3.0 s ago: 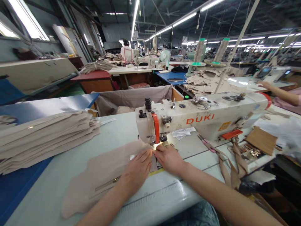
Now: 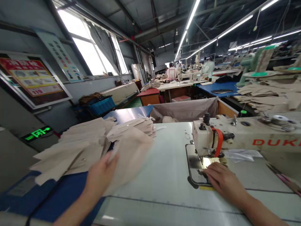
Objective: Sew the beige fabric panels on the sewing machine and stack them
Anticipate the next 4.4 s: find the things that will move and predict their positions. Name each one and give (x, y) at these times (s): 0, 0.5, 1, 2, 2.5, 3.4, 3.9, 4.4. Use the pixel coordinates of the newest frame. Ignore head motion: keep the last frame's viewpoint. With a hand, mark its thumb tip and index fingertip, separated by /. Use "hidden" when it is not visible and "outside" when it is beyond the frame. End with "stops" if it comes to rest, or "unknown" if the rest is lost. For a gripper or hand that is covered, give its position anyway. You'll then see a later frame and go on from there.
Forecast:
beige fabric panel with zipper: (129, 156) (130, 125) (131, 123) stops
beige fabric panel with zipper: (65, 158) (65, 158) (60, 159) (151, 189) (160, 175) (163, 170) (166, 171) (166, 171)
small white label: hidden hidden hidden hidden hidden (241, 152) (192, 179) (192, 172)
left hand: (118, 158)/(122, 154) (136, 126)/(133, 123) (93, 149)/(91, 142) (160, 162)/(160, 168) (180, 185)/(184, 171) (188, 181)/(191, 166) (194, 176)/(191, 163) (191, 171)/(189, 160)
right hand: (209, 174)/(204, 173) (208, 175)/(204, 172) (208, 180)/(204, 172) (195, 204)/(185, 194) (195, 203)/(191, 192) (246, 158)/(245, 163) (198, 179)/(198, 183) (198, 171)/(199, 171)

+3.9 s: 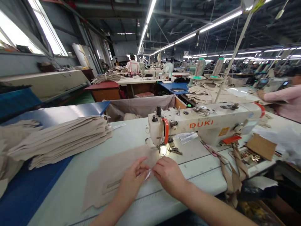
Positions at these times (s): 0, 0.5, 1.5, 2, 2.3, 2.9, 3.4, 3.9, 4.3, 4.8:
beige fabric panel with zipper: (120, 176) (120, 176) (119, 174) (119, 174) (119, 174) (119, 173) (120, 174) (121, 173) (123, 172) (124, 169)
small white label: (149, 173) (150, 167) (146, 155) (147, 156) (147, 158) (147, 158) (146, 160) (145, 158) stops
left hand: (150, 170)/(149, 159) (147, 166)/(147, 155) (152, 161)/(156, 161) (154, 160)/(157, 162) (154, 161)/(158, 163) (153, 161)/(157, 163) (154, 167)/(159, 160) (156, 166)/(158, 157) (156, 164)/(159, 156) (157, 162)/(160, 154)
right hand: (155, 171)/(154, 174) (155, 163)/(156, 163) (153, 158)/(155, 162) (159, 179)/(155, 176) (160, 179)/(155, 176) (160, 176)/(156, 174) (160, 164)/(159, 164) (161, 159)/(160, 159) stops

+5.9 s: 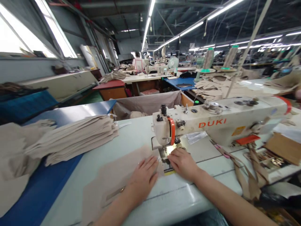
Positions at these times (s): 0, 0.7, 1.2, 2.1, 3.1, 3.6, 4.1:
beige fabric panel with zipper: (121, 182) (50, 160) (68, 128) (73, 127) stops
beige fabric panel with zipper: (9, 188) (9, 188) (9, 188) outside (119, 181) stops
left hand: (155, 173)/(159, 160) (22, 169)/(36, 160) (80, 132)/(78, 127) outside (151, 180)/(150, 163) (154, 175)/(152, 160) (154, 174)/(152, 159)
right hand: (169, 159)/(167, 161) (169, 164)/(165, 165) (170, 165)/(165, 164) (168, 170)/(166, 164) (194, 140)/(192, 140) (194, 139)/(193, 141) (195, 139)/(195, 141)

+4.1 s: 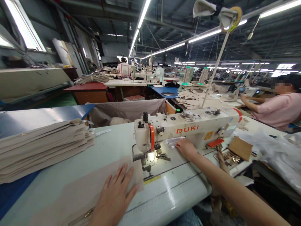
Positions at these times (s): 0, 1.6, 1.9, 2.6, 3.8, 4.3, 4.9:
beige fabric panel with zipper: (94, 198) (94, 198) (86, 204) (91, 196) (91, 194) (92, 201) (96, 194)
small white label: (175, 142) (135, 177) (127, 175) (133, 168) (131, 169) (130, 173) (131, 168)
left hand: (134, 186)/(133, 170) (127, 185)/(134, 174) (134, 177)/(139, 177) (136, 170)/(141, 171) (135, 174)/(142, 171) (142, 182)/(146, 170) (145, 176)/(148, 166)
right hand: (177, 146)/(177, 148) (134, 172)/(139, 178) (139, 168)/(139, 175) (141, 190)/(139, 186) (145, 175)/(144, 174) (148, 173)/(149, 175) (149, 166)/(150, 169)

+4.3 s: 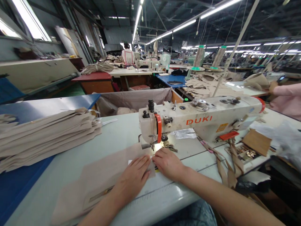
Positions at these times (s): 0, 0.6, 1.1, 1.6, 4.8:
beige fabric panel with zipper: (103, 184) (107, 177) (108, 172) (107, 171) (37, 125)
small white label: (136, 161) (137, 157) (137, 153) (137, 153) hidden
left hand: (148, 170)/(152, 159) (151, 165)/(154, 155) (151, 161)/(154, 152) (151, 161)/(154, 152) (41, 220)/(58, 201)
right hand: (154, 162)/(155, 164) (155, 156)/(156, 158) (156, 155)/(156, 157) (156, 155)/(156, 157) (155, 165)/(154, 162)

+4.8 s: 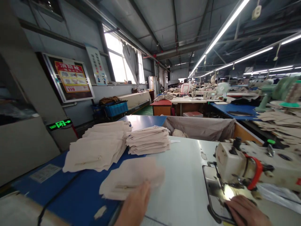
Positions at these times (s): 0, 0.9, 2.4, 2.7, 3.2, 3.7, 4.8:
beige fabric panel with zipper: (132, 178) (175, 188) (181, 197) (181, 195) (178, 194) stops
small white label: hidden (271, 187) (216, 204) (207, 193) (202, 190) (205, 192) (205, 191)
left hand: (145, 192)/(151, 185) (204, 206)/(199, 186) (211, 200)/(213, 193) (219, 207)/(225, 209) (207, 193)/(212, 198) (212, 197)/(217, 203) (211, 197)/(217, 201)
right hand: (230, 210)/(226, 203) (282, 196)/(279, 197) (218, 199)/(219, 204) (217, 193)/(216, 199) outside/(217, 216) stops

